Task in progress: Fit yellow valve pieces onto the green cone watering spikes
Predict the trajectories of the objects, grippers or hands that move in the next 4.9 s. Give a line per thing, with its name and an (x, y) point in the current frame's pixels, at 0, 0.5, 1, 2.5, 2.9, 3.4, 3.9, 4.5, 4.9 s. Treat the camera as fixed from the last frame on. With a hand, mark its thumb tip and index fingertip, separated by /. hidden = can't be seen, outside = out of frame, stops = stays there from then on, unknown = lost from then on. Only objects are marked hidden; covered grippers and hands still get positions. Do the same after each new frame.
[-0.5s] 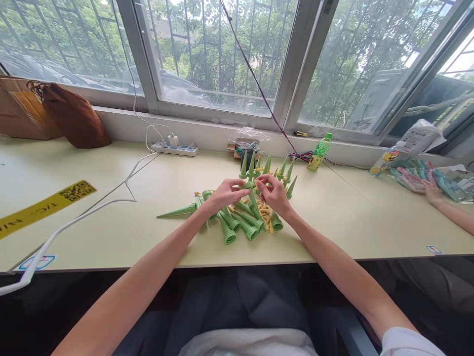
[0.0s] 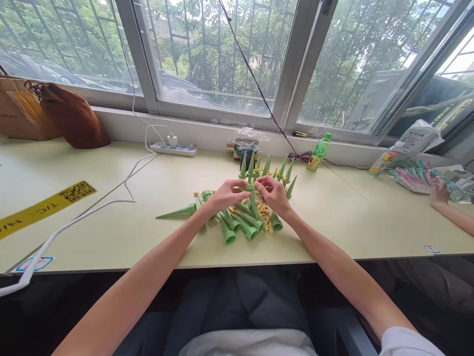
left hand: (253, 194)/(251, 190) (251, 188)/(247, 188) (253, 186)/(249, 184) (253, 185)/(249, 189) (255, 185)/(250, 191) (254, 189)/(250, 192) (255, 186)/(252, 191) (255, 186)/(250, 200) (257, 187)/(256, 204)
right hand: (255, 183)/(257, 185) (253, 186)/(255, 179) (247, 196)/(252, 174) (252, 200)/(247, 185) (253, 200)/(248, 185) (259, 199)/(248, 193) (252, 197)/(249, 184) (249, 194)/(247, 183) (255, 185)/(250, 185)

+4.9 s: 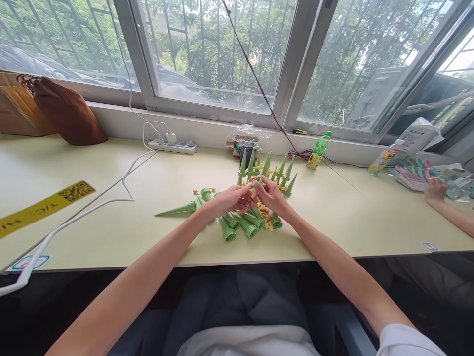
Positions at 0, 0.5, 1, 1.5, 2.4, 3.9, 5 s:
left hand: (257, 184)/(255, 202) (252, 185)/(252, 193) (252, 179)/(249, 188) (255, 183)/(249, 186) (254, 183)/(250, 189) (253, 185)/(247, 189) (250, 189)/(248, 193)
right hand: (255, 183)/(249, 183) (257, 181)/(254, 186) (260, 178)/(259, 184) (258, 179)/(257, 179) (259, 179)/(254, 176) (258, 179)/(254, 178) (254, 183)/(256, 193)

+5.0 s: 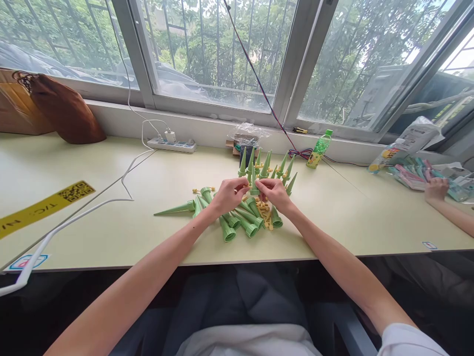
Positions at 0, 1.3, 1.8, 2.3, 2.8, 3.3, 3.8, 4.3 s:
right hand: (255, 182)/(256, 192) (256, 185)/(252, 180) (256, 185)/(253, 181) (257, 183)/(255, 188) (261, 176)/(259, 192) (257, 181)/(253, 177) (256, 182)/(252, 183) (256, 180)/(255, 187)

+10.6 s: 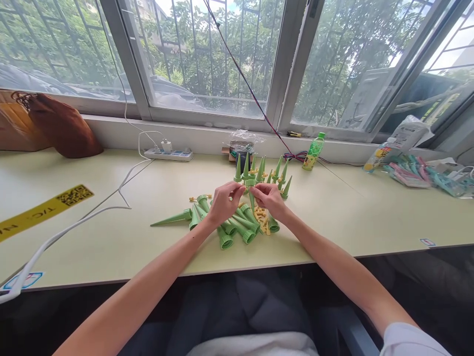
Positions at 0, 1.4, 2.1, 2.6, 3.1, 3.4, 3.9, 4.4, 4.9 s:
left hand: (245, 188)/(245, 194) (247, 185)/(242, 200) (247, 191)/(244, 199) (244, 180)/(245, 200) (247, 186)/(245, 199) (247, 186)/(245, 199) (246, 189)/(241, 201) (246, 191)/(246, 198) (239, 177)/(241, 194)

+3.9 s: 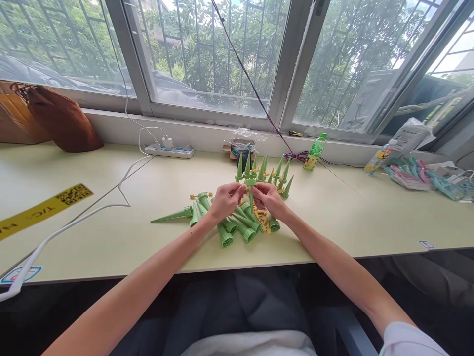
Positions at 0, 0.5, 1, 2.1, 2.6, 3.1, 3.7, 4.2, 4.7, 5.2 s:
left hand: (247, 187)/(242, 199) (247, 190)/(247, 196) (241, 175)/(242, 193) (247, 185)/(243, 196) (250, 185)/(246, 197) (250, 190)/(245, 198) (249, 190)/(244, 199) (252, 187)/(245, 199) (251, 189)/(243, 198) (250, 182)/(244, 196)

